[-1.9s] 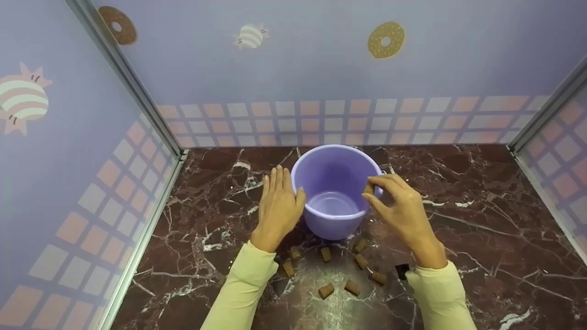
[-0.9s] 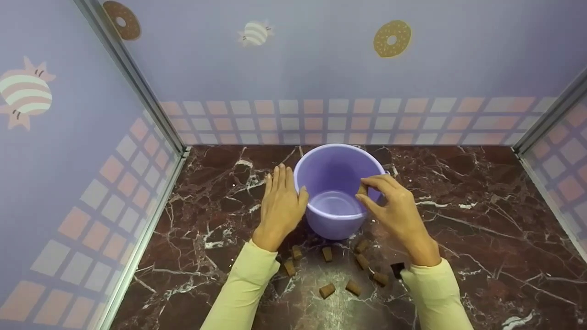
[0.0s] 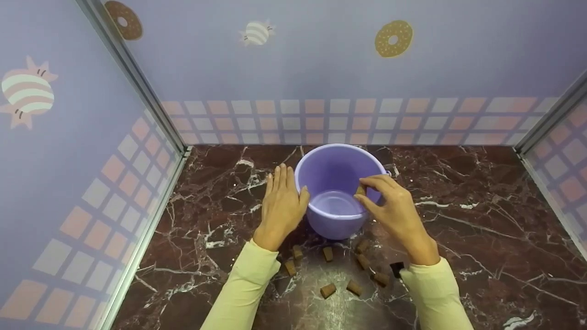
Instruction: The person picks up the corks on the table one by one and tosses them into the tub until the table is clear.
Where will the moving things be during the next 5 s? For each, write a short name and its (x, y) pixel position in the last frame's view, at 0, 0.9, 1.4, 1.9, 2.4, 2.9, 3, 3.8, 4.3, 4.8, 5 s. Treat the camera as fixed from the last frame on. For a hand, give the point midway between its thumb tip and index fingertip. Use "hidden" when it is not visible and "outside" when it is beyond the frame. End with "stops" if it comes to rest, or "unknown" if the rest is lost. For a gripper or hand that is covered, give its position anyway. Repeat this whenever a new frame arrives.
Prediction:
small brown cork: (360, 191) (360, 212) stops
right hand: (356, 187) (360, 188) (369, 190) (374, 193) (378, 196) (382, 201) (382, 202) (385, 207) (385, 210) (385, 214) (385, 216)

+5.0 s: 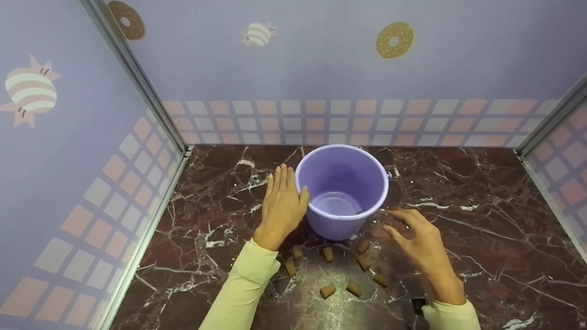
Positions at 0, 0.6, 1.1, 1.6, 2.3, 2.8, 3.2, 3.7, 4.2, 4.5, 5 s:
right hand: (385, 217) (386, 223) (384, 227) (383, 232) (382, 237) (379, 242) (377, 247) (375, 256) (375, 265) (371, 267) (372, 274)

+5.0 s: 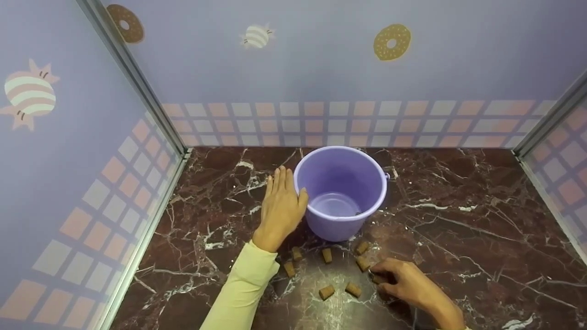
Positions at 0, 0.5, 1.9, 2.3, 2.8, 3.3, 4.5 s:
small brown cork: (379, 280) (378, 279) (381, 276) (381, 275) (380, 275) (381, 268) (389, 247)
right hand: (370, 275) (370, 276) (374, 273) (373, 272) (374, 271) (376, 263) (384, 244)

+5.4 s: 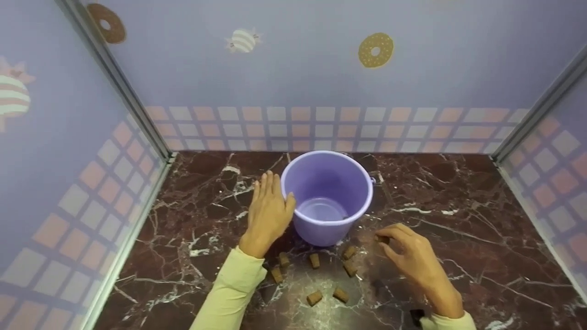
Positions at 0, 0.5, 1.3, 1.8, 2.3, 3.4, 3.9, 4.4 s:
small brown cork: (382, 239) (381, 228) (377, 217) (371, 211) (365, 207) (354, 202) (350, 201) (348, 200)
right hand: (374, 235) (374, 225) (370, 214) (364, 209) (359, 205) (347, 199) (344, 197) (342, 197)

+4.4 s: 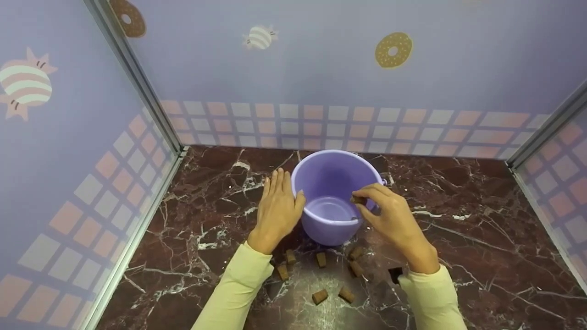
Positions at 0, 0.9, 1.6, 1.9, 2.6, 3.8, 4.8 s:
right hand: (353, 197) (353, 199) (359, 203) (363, 204) (369, 213) (374, 226) (363, 243)

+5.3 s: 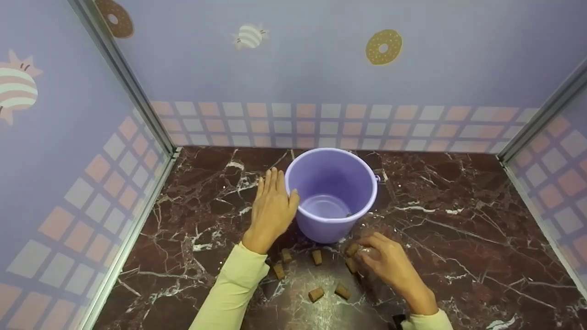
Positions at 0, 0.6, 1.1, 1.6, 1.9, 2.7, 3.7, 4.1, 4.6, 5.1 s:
right hand: (355, 246) (353, 250) (351, 253) (349, 256) (347, 257) (345, 261) (346, 262) (346, 262) (348, 256) (354, 250)

